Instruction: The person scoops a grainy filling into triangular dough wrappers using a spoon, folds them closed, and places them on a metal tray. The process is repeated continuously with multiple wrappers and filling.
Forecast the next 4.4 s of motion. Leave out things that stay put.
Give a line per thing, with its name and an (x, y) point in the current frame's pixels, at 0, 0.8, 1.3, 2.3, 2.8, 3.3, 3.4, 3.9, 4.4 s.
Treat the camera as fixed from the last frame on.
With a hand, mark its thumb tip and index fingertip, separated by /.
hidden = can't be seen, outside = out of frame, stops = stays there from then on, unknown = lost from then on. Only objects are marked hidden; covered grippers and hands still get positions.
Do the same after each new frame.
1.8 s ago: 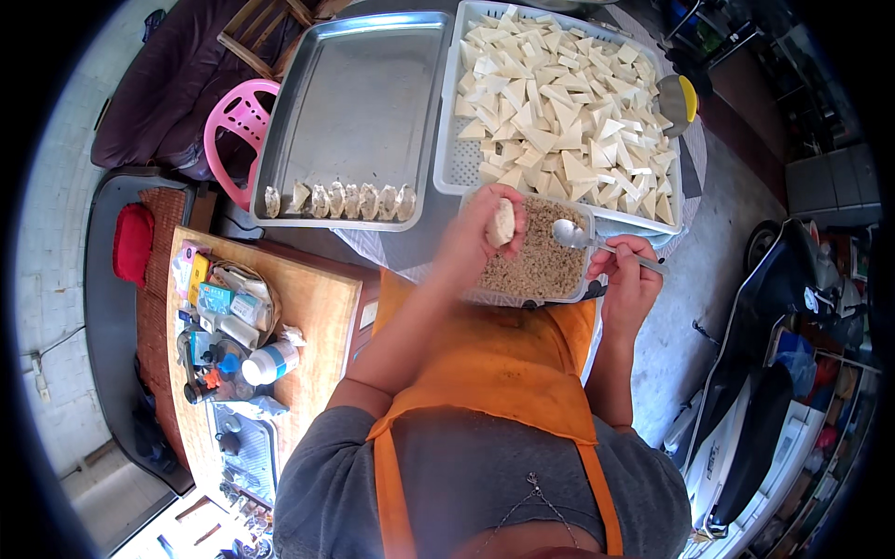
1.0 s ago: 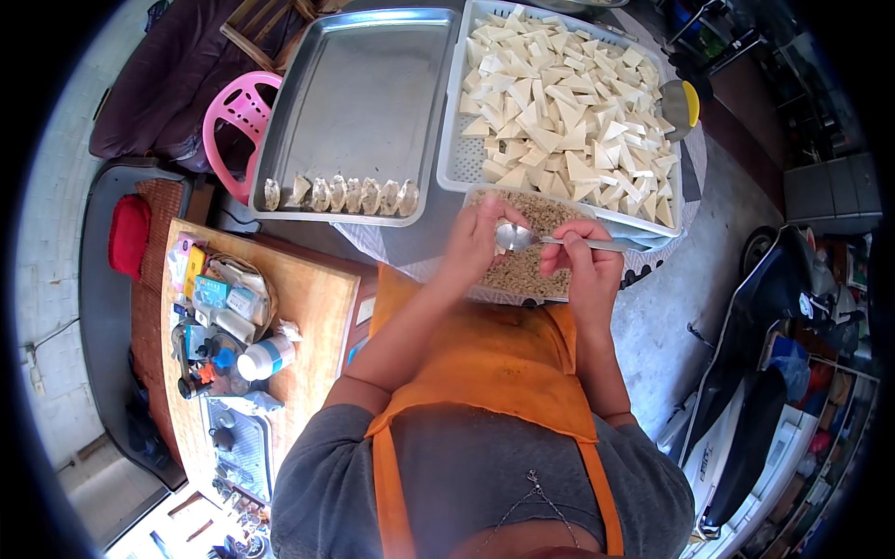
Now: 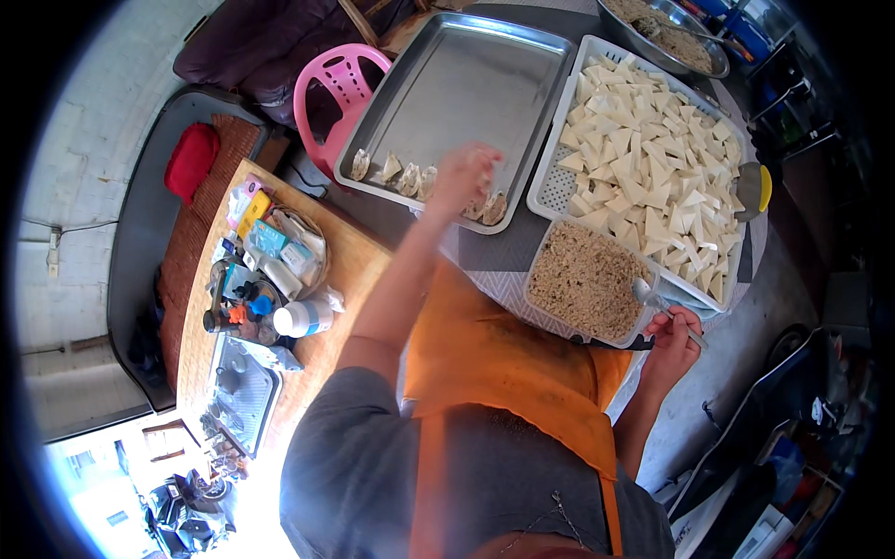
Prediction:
stuffed triangular wrapper: (482, 176) (408, 125) (408, 125) (408, 125) (411, 122) (381, 172) stops
left hand: (495, 156)/(497, 156) (379, 155)/(402, 144) (390, 170)/(397, 163) (386, 154)/(402, 147) (411, 128)/(412, 115) (379, 159)/(382, 160) (375, 162)/(382, 166) (375, 177)/(387, 162) (375, 180)/(390, 159)

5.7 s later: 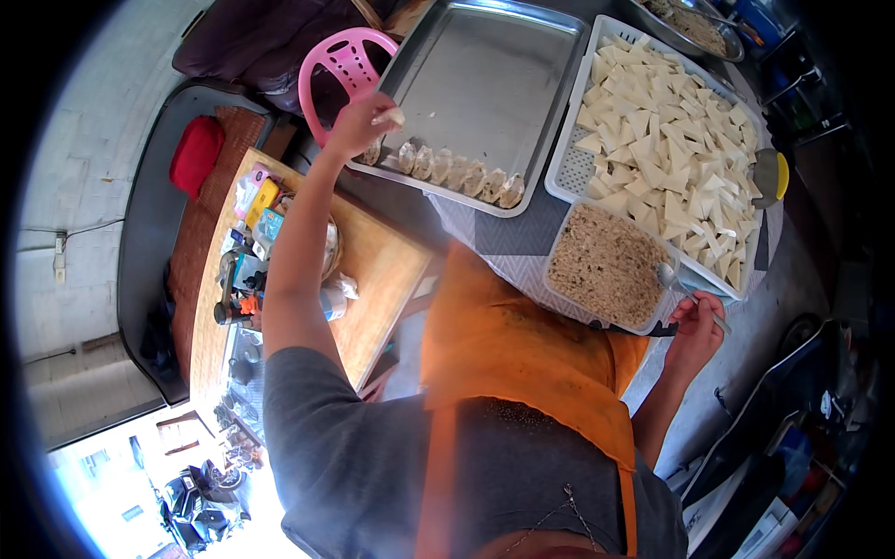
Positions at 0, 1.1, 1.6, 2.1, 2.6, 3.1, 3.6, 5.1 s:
metal spoon: (685, 292) (671, 283) (654, 263) (667, 282) (670, 275) (656, 270) (653, 279) (680, 291)
stuffed triangular wrapper: (389, 117) (455, 116) (621, 206) (642, 240) (614, 251) (609, 252) (609, 238) (392, 143)
left hand: (392, 127)/(393, 108) (441, 94)/(464, 86) (621, 198)/(627, 183) (638, 220)/(648, 229) (605, 196)/(617, 251) (604, 202)/(617, 241) (597, 188)/(613, 239) (389, 148)/(401, 129)
right hand: (706, 300)/(698, 293) (690, 287)/(682, 281) (666, 269)/(660, 262) (692, 288)/(680, 282) (695, 283)/(684, 276) (674, 276)/(665, 270) (678, 280)/(668, 275) (699, 296)/(690, 290)

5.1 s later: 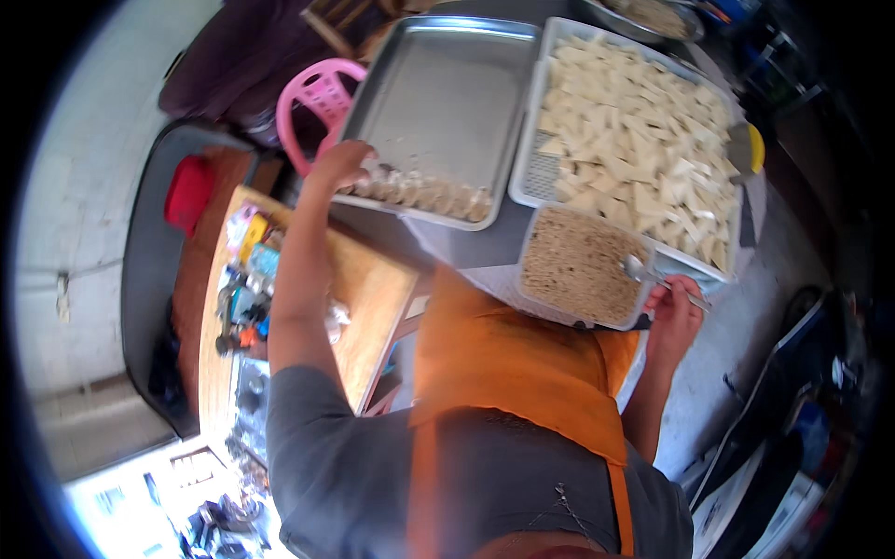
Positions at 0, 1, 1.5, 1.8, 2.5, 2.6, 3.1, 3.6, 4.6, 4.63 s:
metal spoon: (659, 281) (650, 283) (645, 273) (623, 285) (618, 280) (642, 269) (643, 272) (623, 268) (612, 264) (610, 264)
stuffed triangular wrapper: hidden hidden (568, 204) (582, 232) (589, 249) (579, 238) (577, 239) (600, 247) (580, 245) (578, 246)
left hand: (365, 176)/(375, 156) (604, 174)/(607, 160) (580, 206)/(589, 186) (586, 237)/(600, 209) (586, 249)/(611, 227) (576, 242)/(600, 221) (576, 248)/(599, 226) (600, 256)/(615, 244) (572, 209)/(598, 230) (570, 208)/(596, 229)
right hand: (679, 283)/(670, 278) (669, 284)/(660, 280) (654, 279)/(649, 274) (628, 289)/(629, 284) (624, 284)/(623, 273) (640, 273)/(635, 263) (661, 273)/(649, 269) (619, 258)/(620, 256) stops

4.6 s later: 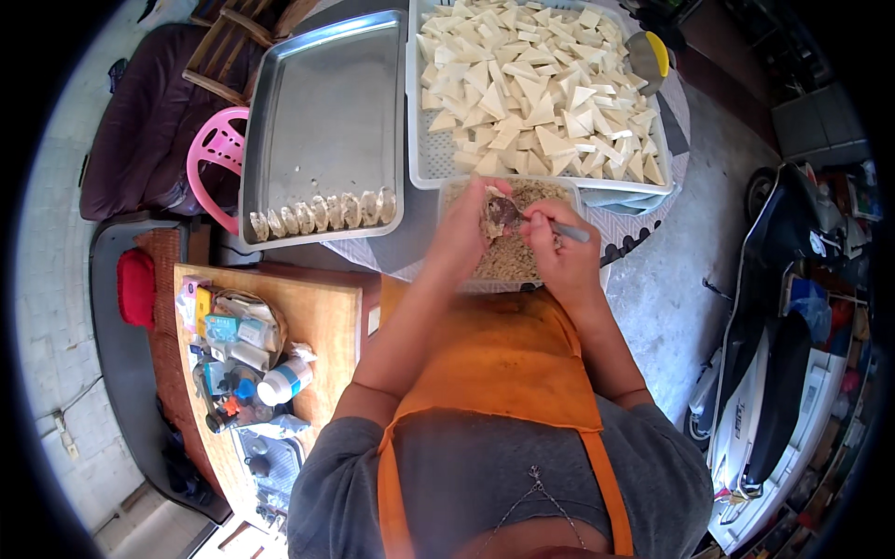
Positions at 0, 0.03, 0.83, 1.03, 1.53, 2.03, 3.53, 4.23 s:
metal spoon: (530, 221) (528, 222) (526, 221) (539, 230) (561, 227) (574, 218) (586, 217) (595, 219)
stuffed triangular wrapper: (494, 212) (491, 214) (484, 204) (484, 201) (500, 202) (516, 204) (244, 189) (284, 186)
left hand: (473, 179)/(507, 191) (470, 179)/(505, 191) (450, 173)/(495, 184) (449, 170)/(492, 182) (479, 174)/(488, 214) (515, 200)/(520, 188) (251, 177)/(252, 171) (255, 186)/(257, 177)
right hand: (541, 215)/(533, 214) (538, 217)/(530, 215) (544, 214)/(532, 213) (560, 221)/(548, 221) (579, 218)/(569, 221) (594, 211)/(580, 213) (608, 210)/(597, 210) (614, 211)/(604, 213)

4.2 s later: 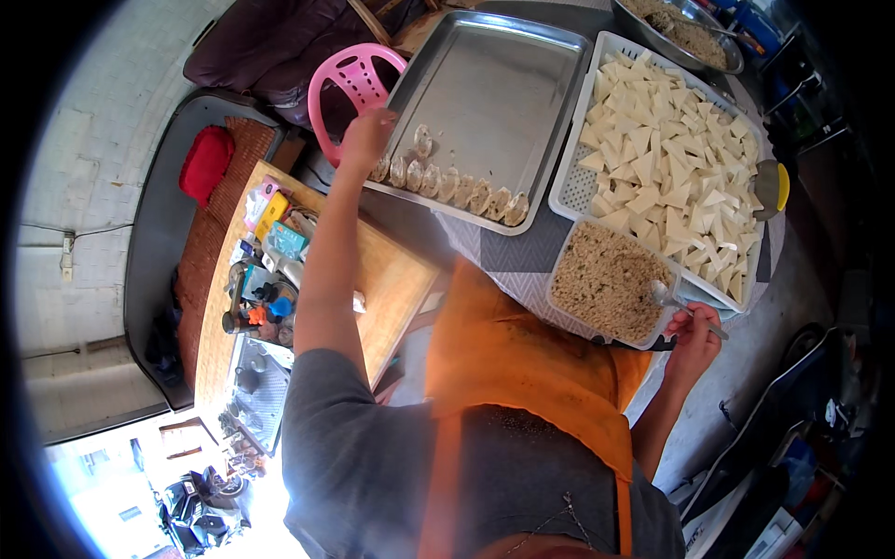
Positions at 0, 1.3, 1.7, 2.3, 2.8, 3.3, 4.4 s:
metal spoon: (682, 307) (684, 300) (672, 299) (660, 301) (651, 295) (685, 309) (674, 303)
stuffed triangular wrapper: (379, 168) (601, 236) (612, 277) (612, 278) (612, 276) (615, 265) (422, 143)
left hand: (390, 126)/(395, 119) (587, 199)/(625, 224) (622, 239)/(621, 279) (621, 240)/(623, 272) (616, 236)/(624, 272) (617, 232)/(625, 260) (415, 130)/(427, 143)
right hand: (701, 308)/(692, 305) (706, 305)/(695, 300) (696, 305)/(686, 300) (679, 304)/(670, 299) (670, 300)/(660, 296) (704, 316)/(695, 310) (693, 305)/(685, 301)

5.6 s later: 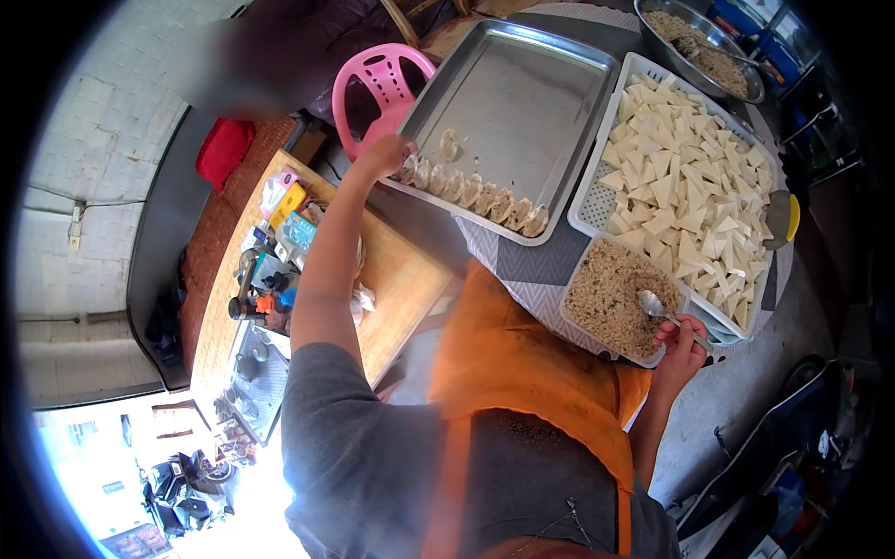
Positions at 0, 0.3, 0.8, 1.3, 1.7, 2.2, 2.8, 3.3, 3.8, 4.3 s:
metal spoon: (671, 319) (672, 316) (673, 317) (670, 319) (667, 316) (685, 340) (672, 320) (649, 330) (676, 315) (674, 316)
stuffed triangular wrapper: (449, 145) (450, 142) (397, 165) (398, 163) (410, 163) stops
pale triangular wrapper: (613, 180) (613, 180) (613, 180) (613, 180) (613, 180) (618, 206) (624, 248) (633, 273) (622, 266) (627, 280)
left hand: (405, 151)/(416, 145) (449, 140)/(456, 132) (402, 152)/(410, 152) (395, 149)/(405, 150) (532, 132)/(543, 131) (614, 185)/(613, 168) (631, 255)/(643, 233) (630, 283)/(651, 261) (624, 273)/(642, 264) (624, 285)/(646, 276)
right hand: (689, 321)/(680, 318) (690, 320)/(682, 316) (691, 321)/(682, 317) (688, 324)/(680, 320) (685, 321)/(678, 316) (689, 338)/(686, 336) (670, 327)/(674, 321) (647, 337)/(654, 326) (672, 318)/(667, 312) (691, 320)/(681, 315)

